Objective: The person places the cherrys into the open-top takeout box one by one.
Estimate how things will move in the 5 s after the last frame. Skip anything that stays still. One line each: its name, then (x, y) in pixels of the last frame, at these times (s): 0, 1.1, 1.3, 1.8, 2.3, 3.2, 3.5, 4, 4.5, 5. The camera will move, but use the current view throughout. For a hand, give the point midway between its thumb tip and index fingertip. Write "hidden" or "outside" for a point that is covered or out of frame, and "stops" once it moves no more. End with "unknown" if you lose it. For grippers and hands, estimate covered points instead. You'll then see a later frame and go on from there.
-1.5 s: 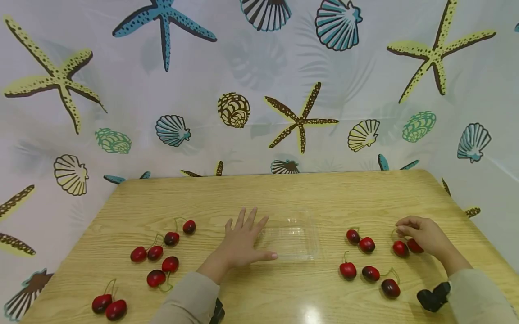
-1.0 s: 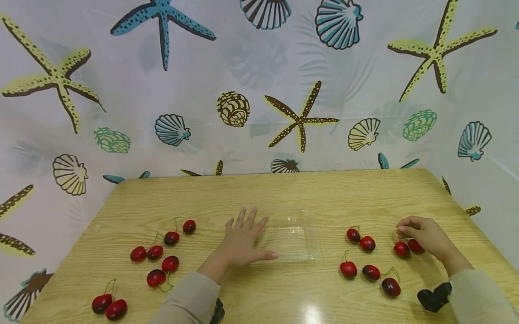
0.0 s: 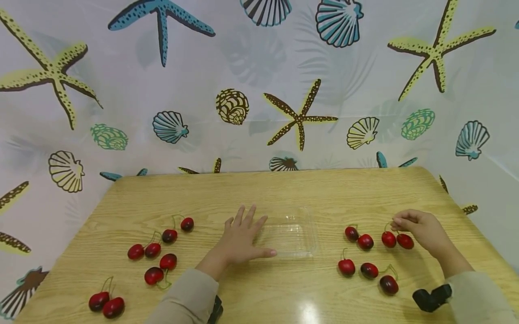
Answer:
pair of red cherries: (397, 240) (356, 230) (351, 231) (332, 228) (316, 228) (301, 232) (298, 236) (296, 240) (294, 243) (293, 244)
right hand: (366, 212) (331, 203) (327, 203) (311, 200) (297, 201) (283, 206) (280, 209) (277, 213) (274, 215) (271, 220)

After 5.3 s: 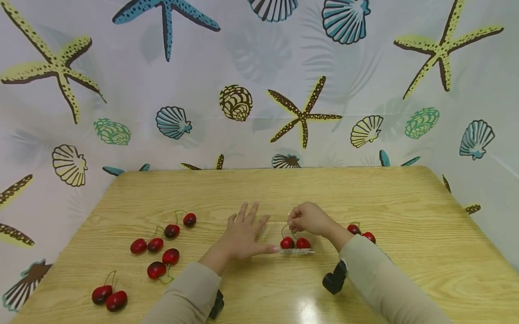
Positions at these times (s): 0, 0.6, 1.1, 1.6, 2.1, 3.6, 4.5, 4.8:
right hand: (273, 218) (273, 219) (272, 218) (276, 215) (287, 211) (323, 217) (344, 228) (353, 230)

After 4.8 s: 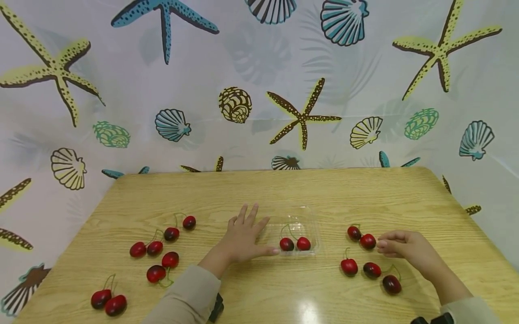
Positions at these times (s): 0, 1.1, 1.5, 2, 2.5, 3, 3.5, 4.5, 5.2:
pair of red cherries: (382, 276) (382, 276) (382, 276) (380, 279) (379, 278) (378, 272) (375, 264) (351, 247) (333, 234)
right hand: (353, 232) (372, 248) (369, 251) (365, 255) (364, 253) (363, 247) (361, 240) (341, 224) (325, 213)

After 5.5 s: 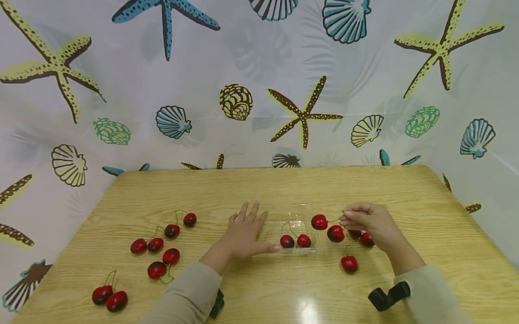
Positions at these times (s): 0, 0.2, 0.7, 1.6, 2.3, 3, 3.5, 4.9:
pair of red cherries: (328, 228) (322, 225) (310, 219) (294, 221) (287, 223) (285, 230) (284, 229) (279, 226)
right hand: (321, 207) (317, 204) (304, 200) (289, 202) (280, 203) (275, 208) (275, 208) (295, 199)

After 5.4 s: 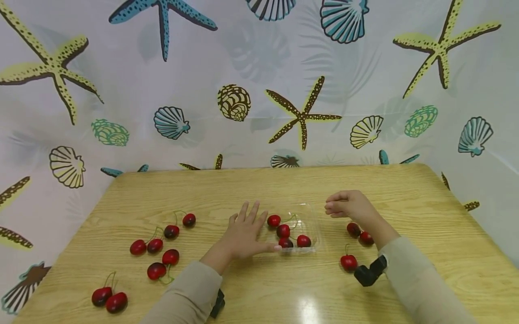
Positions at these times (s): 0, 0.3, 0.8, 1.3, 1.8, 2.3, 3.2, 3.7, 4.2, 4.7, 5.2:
pair of red cherries: (360, 234) (360, 234) (360, 234) (360, 234) (360, 234) (360, 234) (357, 236) (356, 235) (359, 235) (358, 235) (353, 225)
right hand: (307, 198) (315, 198) (326, 200) (333, 203) (336, 209) (335, 214) (334, 220) (335, 220) (340, 215) (341, 208) (340, 201)

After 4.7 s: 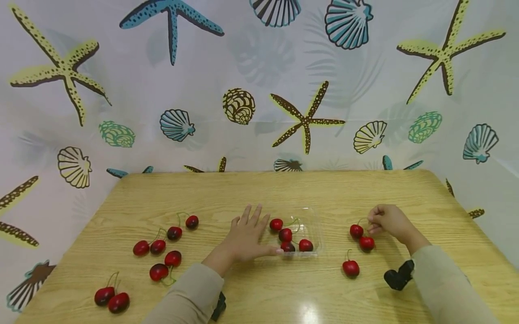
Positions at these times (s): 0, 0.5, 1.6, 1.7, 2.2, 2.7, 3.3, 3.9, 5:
pair of red cherries: (362, 238) (357, 229) (328, 217) (324, 218) (311, 221) (302, 225) stops
right hand: (344, 213) (342, 205) (317, 194) (314, 194) (302, 196) (290, 200) (286, 203) (286, 205) (296, 203)

